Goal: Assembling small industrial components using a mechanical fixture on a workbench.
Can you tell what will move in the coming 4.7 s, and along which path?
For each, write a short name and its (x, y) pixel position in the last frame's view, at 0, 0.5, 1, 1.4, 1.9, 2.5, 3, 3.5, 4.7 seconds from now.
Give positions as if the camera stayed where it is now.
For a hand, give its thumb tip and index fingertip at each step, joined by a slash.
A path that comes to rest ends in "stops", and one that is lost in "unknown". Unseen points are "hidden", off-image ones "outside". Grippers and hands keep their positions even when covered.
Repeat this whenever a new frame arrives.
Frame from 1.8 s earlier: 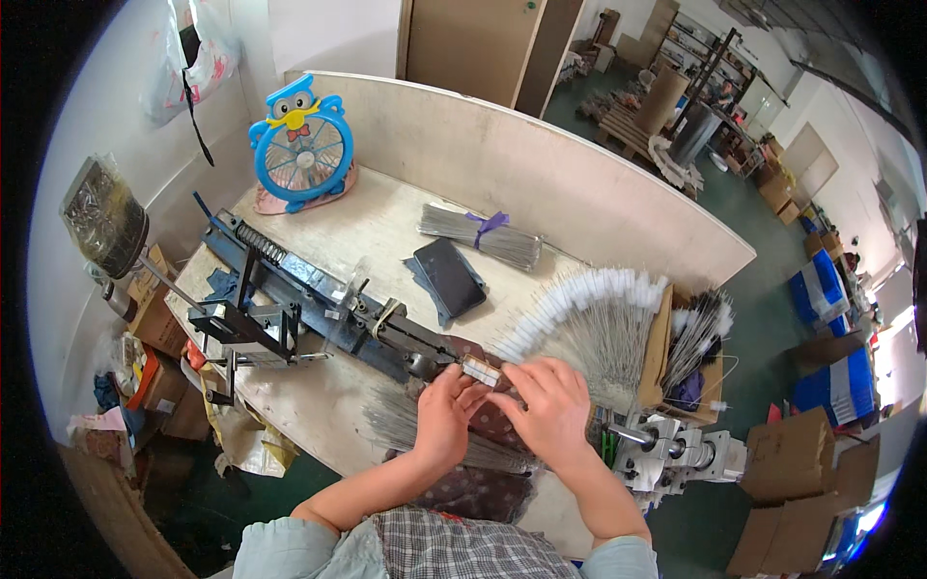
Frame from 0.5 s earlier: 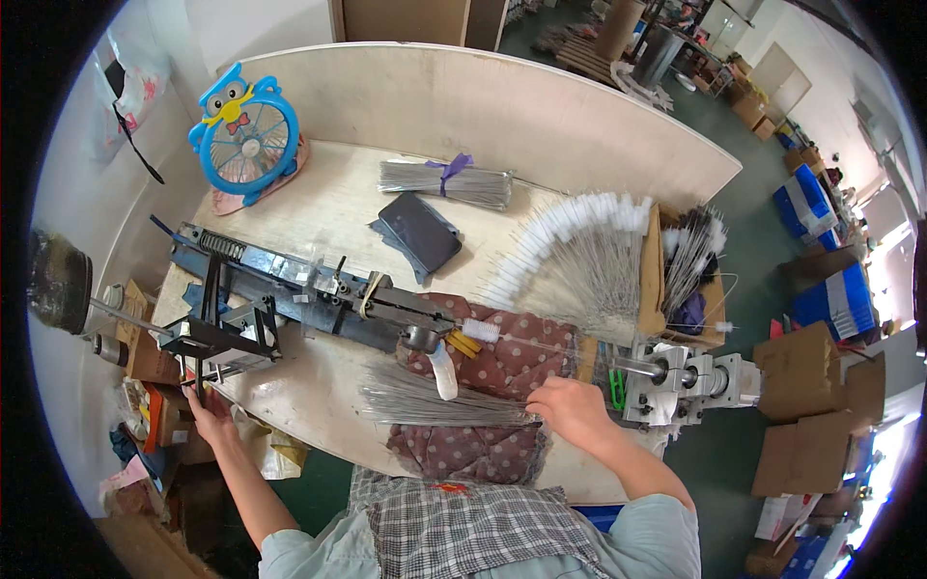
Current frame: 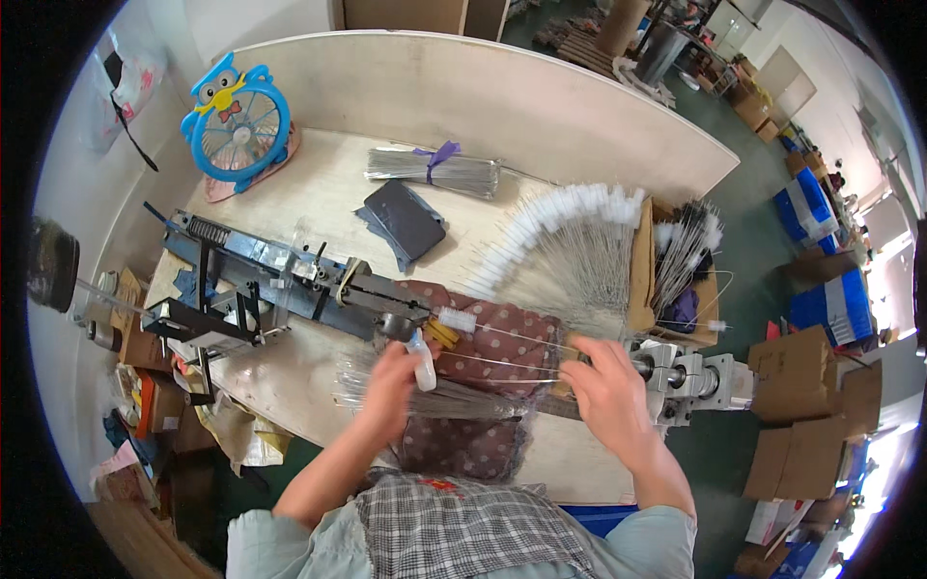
yellow bristle clamp: (442, 334) (442, 334) (442, 334) (442, 334) (442, 334) (442, 334) (452, 354) (487, 325) (459, 322)
white-wrapped lever handle: (423, 368) (353, 332) (353, 332) (353, 332) (413, 366) (411, 351) (407, 358) stops
wire brush stem: (510, 373) (511, 355) (541, 341) (474, 337) (413, 313) (484, 329) (484, 329) (484, 329) hidden
tuft of white bristles: hidden hidden hidden hidden hidden hidden (265, 339) (373, 360) (432, 316)
left hand: (407, 351)/(414, 340) (403, 363)/(432, 379) (528, 331)/(546, 333) (443, 351)/(456, 343) (419, 345)/(411, 363) (434, 360)/(423, 360) (272, 338)/(287, 343) (383, 355)/(392, 357) (436, 321)/(452, 333)
right hand: (575, 378)/(570, 370) (583, 325)/(583, 321) (585, 361)/(584, 354) (479, 348)/(482, 337) (430, 317)/(436, 313) (456, 353)/(455, 339) (455, 362)/(462, 350) (511, 335)/(505, 317) (465, 316)/(467, 309)

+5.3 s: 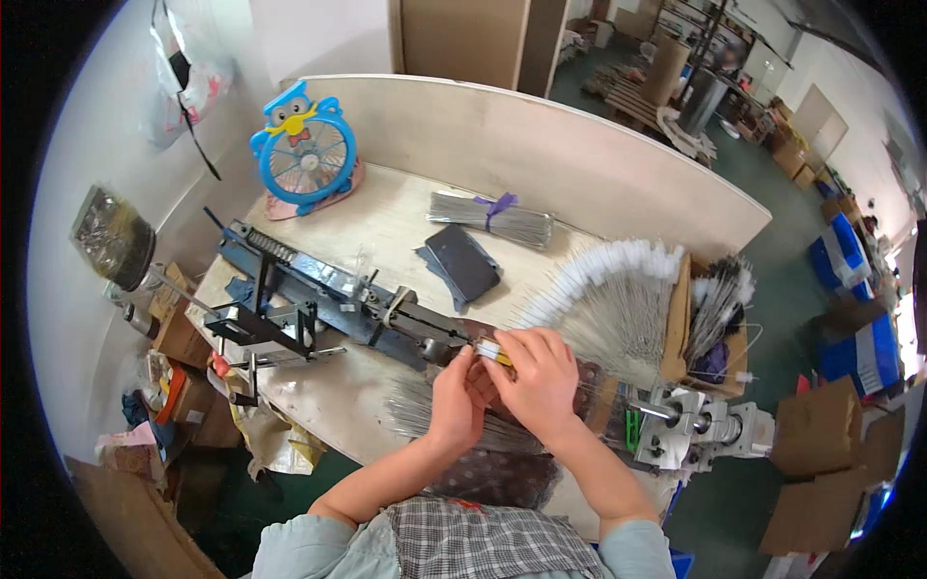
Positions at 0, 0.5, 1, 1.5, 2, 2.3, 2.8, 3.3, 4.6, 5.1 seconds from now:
wire brush stem: hidden hidden hidden hidden (515, 374) (537, 370) (556, 377) (556, 377) (541, 364) hidden
wire brush stem: hidden hidden hidden hidden hidden hidden hidden (543, 435) (620, 373) (497, 355)
tuft of white bristles: (488, 349) (490, 354) (483, 356) (484, 350) (489, 360) (503, 356) (503, 356) (503, 356) (507, 359) hidden
left hand: (460, 349)/(485, 349) (489, 360)/(492, 354) (477, 356)/(486, 354) (489, 357)/(493, 352) (442, 351)/(483, 359) (460, 364)/(482, 361) (238, 375)/(250, 376) (345, 391)/(359, 388) (599, 389)/(606, 377) (468, 403)/(469, 394)
right hand: (495, 363)/(503, 337) (514, 373)/(511, 354) (500, 370)/(499, 344) (507, 369)/(508, 349) (527, 386)/(527, 373) (539, 393)/(540, 377) (542, 441)/(542, 437) (558, 441)/(554, 431) (632, 376)/(633, 368) (508, 368)/(509, 363)

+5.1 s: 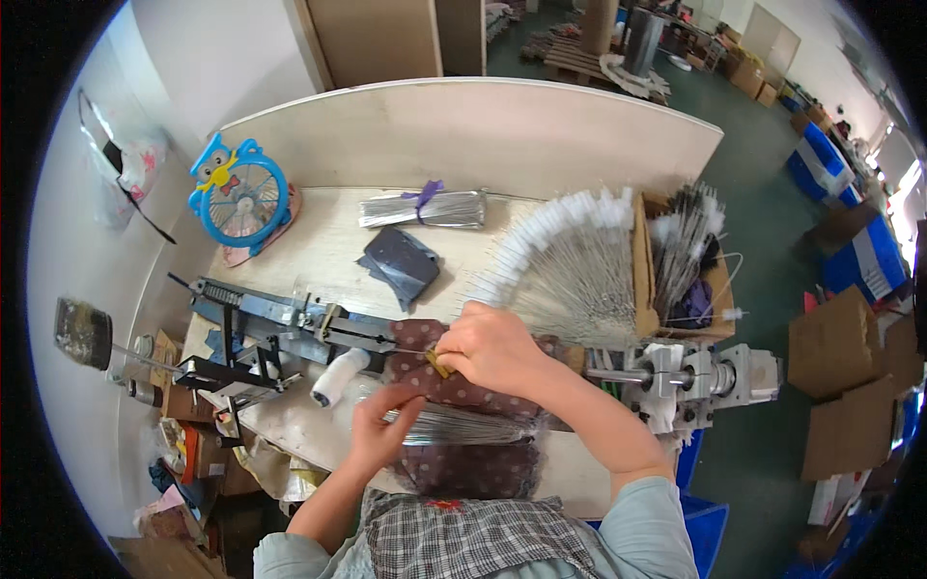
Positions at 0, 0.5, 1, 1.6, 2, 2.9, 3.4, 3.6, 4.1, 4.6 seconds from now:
yellow bristle clamp: (439, 365) (437, 364) (436, 364) (445, 384) (464, 388) (472, 395) (527, 333) (524, 346) (471, 338) (462, 354)
white-wrapped lever handle: (339, 376) (413, 398) (408, 390) (399, 391) stops
wire brush stem: (429, 352) (402, 350) (478, 361) (478, 361) (478, 361) hidden hidden hidden hidden hidden
tuft of white bristles: hidden hidden hidden hidden hidden (286, 386) (418, 384) (467, 358) (413, 350) (410, 353)
left hand: (421, 404)/(420, 395) (422, 386)/(412, 405) (423, 386)/(422, 379) (280, 389)/(296, 392) (280, 426)/(285, 425) (300, 383)/(313, 390) (426, 383)/(440, 388) (478, 363)/(493, 366) (429, 356)/(442, 360) (414, 354)/(444, 363)
right hand: (446, 362)/(447, 357) (411, 354)/(414, 349) (449, 386)/(444, 369) (444, 394)/(449, 382) (461, 395)/(461, 383) (464, 402)/(464, 390) (520, 348)/(515, 334) (519, 355)/(517, 343) (472, 347)/(473, 333) (446, 355)/(449, 344)

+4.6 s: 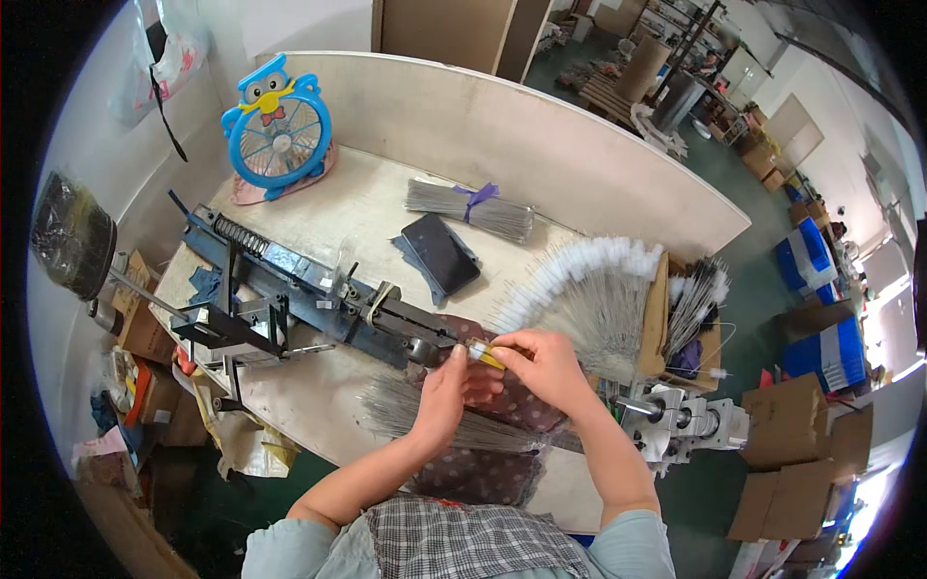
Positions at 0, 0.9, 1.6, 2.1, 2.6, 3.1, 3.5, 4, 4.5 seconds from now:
wire brush stem: hidden hidden hidden hidden hidden (509, 370) (551, 377) stops
tuft of white bristles: (477, 350) (491, 353) (483, 354) (484, 353) (486, 353) (489, 358) (502, 356) stops
left hand: (462, 350)/(485, 364) (474, 358)/(476, 351) (458, 354)/(479, 354) (469, 355)/(477, 352) (474, 355)/(480, 348) (429, 350)/(469, 355) (446, 382)/(453, 368) (186, 372)/(197, 375) (372, 388)/(384, 379)
right hand: (497, 358)/(498, 347) (501, 368)/(498, 350) (486, 363)/(494, 337) (494, 366)/(501, 349) (497, 369)/(504, 351) (519, 384)/(519, 370) (513, 430)/(515, 421) (517, 436)/(523, 433) (537, 432)/(543, 429)

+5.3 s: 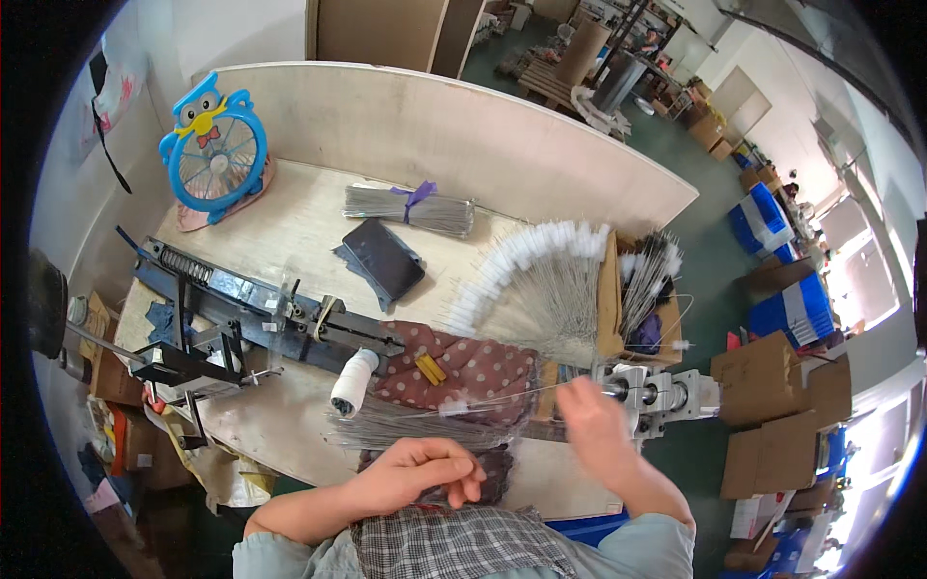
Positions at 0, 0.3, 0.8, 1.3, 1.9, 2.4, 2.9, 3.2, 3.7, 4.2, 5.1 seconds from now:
yellow bristle clamp: (430, 369) (430, 369) (430, 369) (430, 369) (430, 369) (430, 369) (430, 383) (422, 389) (461, 352) (492, 364) (440, 357)
white-wrapped lever handle: (353, 382) (353, 382) (353, 382) (353, 382) (405, 398) (411, 402) (397, 392) (397, 392) (397, 392) (397, 392) hidden
wire brush stem: (578, 324) (609, 282) (553, 350) (502, 365) (403, 343) (487, 359) (487, 359) (487, 359) (487, 359) (487, 359) hidden
tuft of white bristles: hidden hidden hidden hidden hidden hidden hidden (258, 372) (427, 380) (478, 359) (429, 351)
left hand: (459, 453)/(475, 471) (551, 401)/(545, 393) (545, 368)/(543, 356) (416, 421)/(420, 410) (384, 366)/(395, 384) (415, 378)/(423, 381) (336, 381)/(331, 377) (250, 378)/(264, 383) (408, 391)/(415, 396) (474, 370)/(481, 373) (405, 351)/(436, 355)
right hand: (576, 409)/(569, 395) (618, 359)/(617, 349) (565, 361)/(564, 355) (526, 380)/(526, 370) (411, 353)/(416, 350) (455, 383)/(452, 370) (435, 394)/(444, 384) (430, 397)/(436, 385) (477, 365)/(474, 346) (500, 372)/(494, 358) (446, 356)/(447, 344)

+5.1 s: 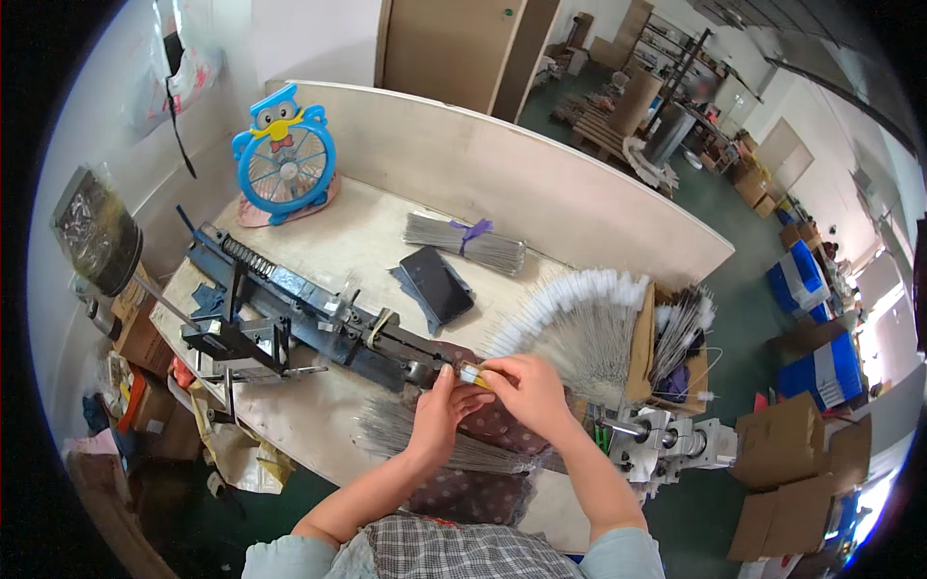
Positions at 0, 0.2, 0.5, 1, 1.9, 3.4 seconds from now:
left hand: (447, 369)/(475, 378) (441, 371)/(468, 372) (452, 375)/(468, 374) (468, 379)/(468, 380) (462, 382)/(465, 382) (429, 374)/(459, 377)
right hand: (485, 379)/(487, 369) (469, 386)/(480, 365) (478, 384)/(484, 365) (487, 393)/(487, 375) (484, 392)/(487, 374) (512, 402)/(516, 385)

